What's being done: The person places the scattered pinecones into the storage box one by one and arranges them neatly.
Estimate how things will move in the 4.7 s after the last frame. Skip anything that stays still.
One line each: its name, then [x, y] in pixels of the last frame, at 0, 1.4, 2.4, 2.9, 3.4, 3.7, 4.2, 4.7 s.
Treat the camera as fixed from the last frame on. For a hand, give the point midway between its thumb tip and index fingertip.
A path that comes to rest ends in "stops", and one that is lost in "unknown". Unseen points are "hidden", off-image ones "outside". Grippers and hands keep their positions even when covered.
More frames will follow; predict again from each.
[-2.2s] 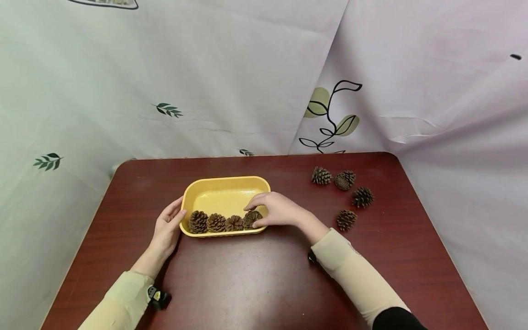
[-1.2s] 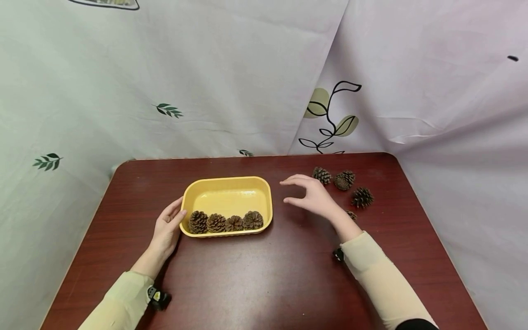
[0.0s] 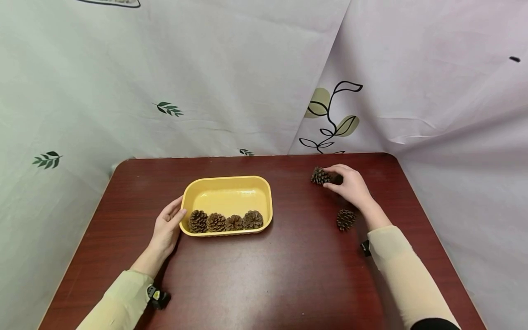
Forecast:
dark brown pinecone: [320, 176] [323, 172] [320, 169] [306, 167] [283, 172] [266, 176] [244, 184] [226, 192]
right hand: [322, 177] [324, 173] [322, 169] [308, 167] [284, 172] [267, 176] [243, 184] [224, 192]

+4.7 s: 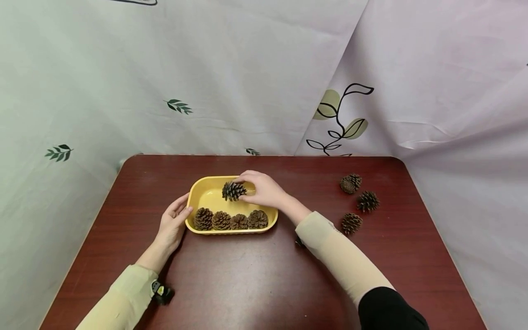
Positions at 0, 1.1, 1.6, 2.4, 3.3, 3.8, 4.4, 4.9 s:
dark brown pinecone: [233, 191] [218, 197] [214, 198] [210, 200] stops
right hand: [230, 190] [212, 196] [205, 197] [205, 196] [251, 190] [291, 197] [324, 212] [339, 225]

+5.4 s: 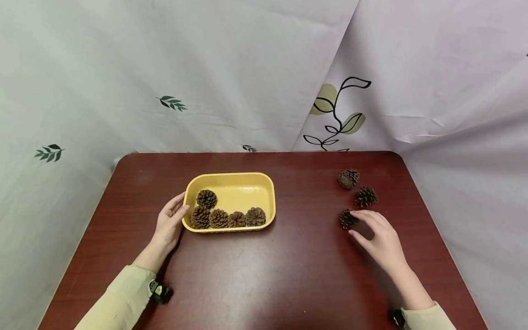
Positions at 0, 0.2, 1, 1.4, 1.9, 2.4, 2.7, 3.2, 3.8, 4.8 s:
reddish brown pinecone: [347, 219] [348, 219] [349, 217] [349, 216] [342, 212] [319, 201] [304, 196] [277, 193] [252, 190] [226, 195]
right hand: [350, 224] [352, 224] [353, 222] [352, 219] [345, 215] [320, 203] [303, 197] [276, 194] [249, 189] [219, 192]

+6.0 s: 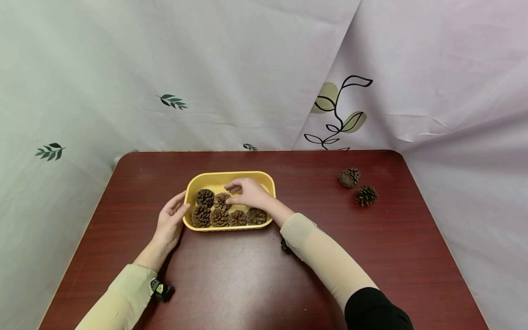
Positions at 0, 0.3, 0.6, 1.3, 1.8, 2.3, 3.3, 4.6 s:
right hand: [220, 196] [224, 189] [237, 180] [284, 172] [315, 174] [340, 183] [367, 196] [375, 193]

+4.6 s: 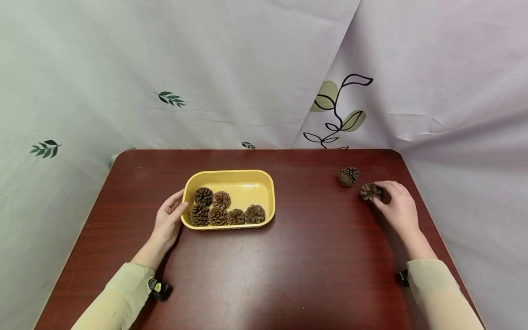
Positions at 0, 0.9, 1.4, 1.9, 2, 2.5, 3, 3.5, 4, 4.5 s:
wide open-scaled pinecone: [370, 192] [342, 183] [315, 181] [280, 181] [274, 181] [250, 185] [241, 189] [241, 195] [239, 198] [242, 200]
right hand: [374, 192] [347, 182] [317, 179] [280, 178] [274, 178] [248, 181] [237, 187] [234, 193] [232, 196] [235, 193]

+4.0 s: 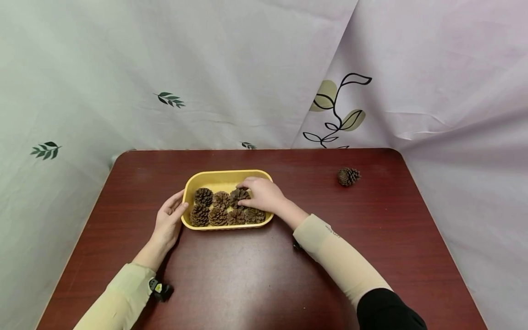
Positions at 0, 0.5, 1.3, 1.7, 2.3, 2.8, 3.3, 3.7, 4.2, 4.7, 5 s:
elongated brown pinecone: [349, 177] [349, 177] [349, 177] [349, 177] [349, 177] [349, 177] [350, 177] [350, 177] [339, 178] [316, 174] [297, 175]
right hand: [232, 196] [235, 193] [296, 168] [322, 166] [352, 169] [354, 175] [353, 176] [352, 176] [341, 174] [316, 171] [297, 172]

